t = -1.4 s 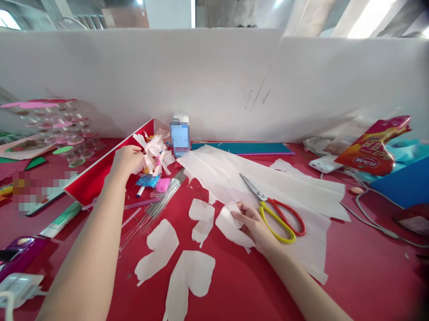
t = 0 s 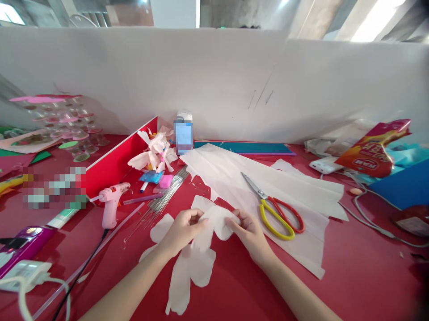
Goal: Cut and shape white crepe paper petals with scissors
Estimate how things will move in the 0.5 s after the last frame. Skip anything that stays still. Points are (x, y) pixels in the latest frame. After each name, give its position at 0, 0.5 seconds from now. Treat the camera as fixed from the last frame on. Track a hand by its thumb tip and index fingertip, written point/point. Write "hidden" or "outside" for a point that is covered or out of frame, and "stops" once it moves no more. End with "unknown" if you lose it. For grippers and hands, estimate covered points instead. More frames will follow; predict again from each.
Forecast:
white crepe paper petal: (213, 225) (207, 213)
left hand: (211, 219)/(206, 227) (215, 215)/(216, 213)

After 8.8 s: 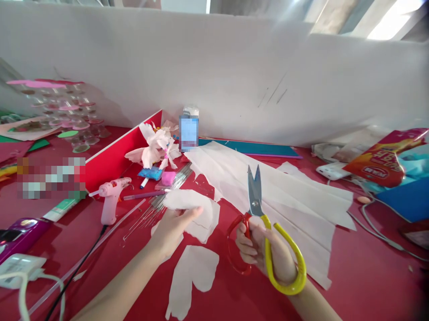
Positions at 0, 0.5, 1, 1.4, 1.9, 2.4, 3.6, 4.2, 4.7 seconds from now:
scissors with red and yellow handles: (261, 228) (261, 242) (269, 241) (277, 236) (313, 224) (333, 222) (297, 219) (298, 215) (282, 208)
white crepe paper petal: (191, 205) (223, 262) (229, 250) (232, 242) (225, 225) (240, 254) stops
left hand: (200, 206)/(202, 205) (215, 246)/(219, 243) (211, 210)/(224, 227) (218, 222)/(215, 233) (231, 224)/(237, 209) unknown
right hand: (256, 224)/(247, 238) (232, 244)/(237, 251) (230, 238)/(239, 244) (237, 230)/(247, 236) (269, 214)/(282, 224) (281, 212)/(298, 223) (269, 216)/(280, 228) (272, 216)/(284, 228) (278, 212)/(283, 217)

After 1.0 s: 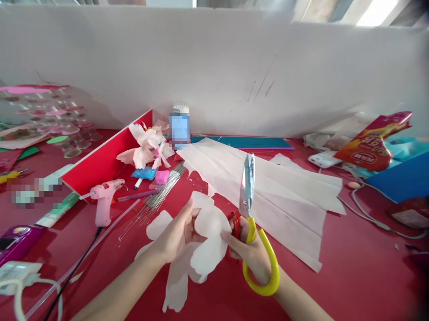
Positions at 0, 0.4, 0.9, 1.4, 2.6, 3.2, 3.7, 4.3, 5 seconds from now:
scissors with red and yellow handles: (250, 227) (255, 222) (288, 207) (305, 203) (274, 203) (277, 201) (271, 198) (269, 201) (269, 201)
white crepe paper petal: (210, 239) (213, 231) (210, 215) (226, 244) stops
white crepe paper petal: (201, 202) (201, 202) (201, 202) hidden (202, 212) (204, 214) stops
left hand: (201, 205)/(215, 221) (209, 215)/(207, 226) (224, 217)/(229, 202) unknown
right hand: (221, 230)/(231, 235) (227, 222)/(239, 227) (257, 204)/(271, 213) (269, 201)/(286, 211) (258, 207)/(269, 217) (262, 205)/(274, 216) (271, 202)/(275, 207) (235, 212)/(239, 207) (228, 224)/(215, 220)

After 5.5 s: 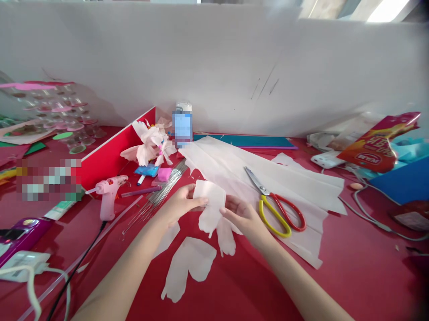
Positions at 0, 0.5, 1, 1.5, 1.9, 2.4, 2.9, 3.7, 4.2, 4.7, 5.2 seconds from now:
white crepe paper petal: (210, 204) (209, 216) (208, 216) (208, 216) (207, 215) (208, 217) (208, 218) (219, 212) (218, 218) (217, 212) (215, 213)
left hand: (209, 198)/(207, 189) (202, 204)/(196, 209) (202, 207)/(197, 210) (201, 204)/(195, 211) (201, 203)/(194, 210) (200, 203)/(191, 210) (202, 204)/(191, 207) (188, 247)/(183, 250) (208, 217)/(213, 224) (214, 223)/(220, 216) (208, 226)/(216, 221)
right hand: (220, 206)/(216, 199) (214, 211)/(212, 221) (216, 212)/(219, 203) (217, 210)/(216, 210) (215, 210)/(213, 214) (219, 207)/(224, 219) (220, 207)/(225, 218) (231, 204)/(235, 213) (217, 216)/(224, 228) (219, 216)/(226, 225) (220, 218)/(223, 222)

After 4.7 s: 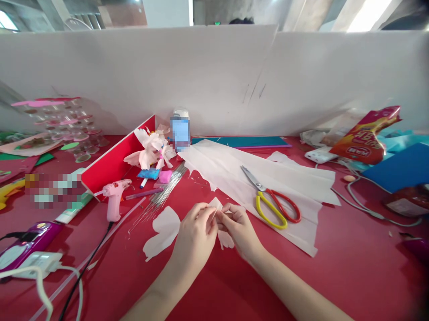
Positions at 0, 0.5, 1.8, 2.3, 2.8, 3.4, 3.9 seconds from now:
white crepe paper petal: hidden hidden hidden (203, 219) (201, 223) (204, 226) (203, 228)
white crepe paper petal: (163, 232) (163, 232) (163, 232) (163, 232) (163, 232) (165, 229) (167, 218)
left hand: (212, 217)/(218, 211) (207, 220)/(214, 214) (212, 224)/(216, 215) (199, 212)/(191, 193) (198, 211)/(192, 199) (163, 218)/(158, 210) (164, 231)/(172, 233)
right hand: (217, 209)/(224, 218) (217, 210)/(221, 216) (217, 207)/(222, 215) (216, 212)/(221, 220) (211, 212)/(216, 221) (209, 215)/(219, 222) (210, 216)/(219, 223)

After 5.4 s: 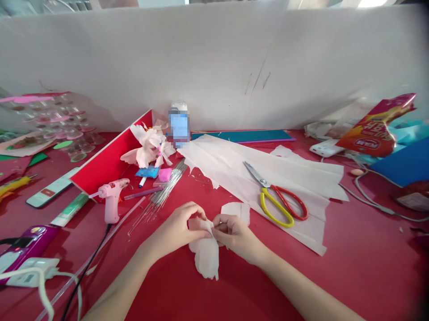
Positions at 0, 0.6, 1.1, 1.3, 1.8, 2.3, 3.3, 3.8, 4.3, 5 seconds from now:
white crepe paper petal: (204, 248) (201, 253) (201, 254) (201, 253) (201, 252) (201, 248) (226, 224) (226, 219) (227, 210) (273, 197)
left hand: (209, 232)/(203, 223) (208, 236)/(198, 234) (209, 236)/(197, 233) (211, 238)/(199, 233) (210, 236)/(199, 232) (208, 229)/(204, 221) (199, 197)/(202, 197) unknown
right hand: (206, 231)/(215, 237) (202, 240)/(212, 243) (203, 238)/(211, 244) (203, 239)/(211, 244) (204, 239)/(211, 244) (208, 230)/(212, 238) (232, 210)/(234, 219) (232, 210)/(235, 218) (236, 206)/(238, 215) (285, 194)/(283, 199)

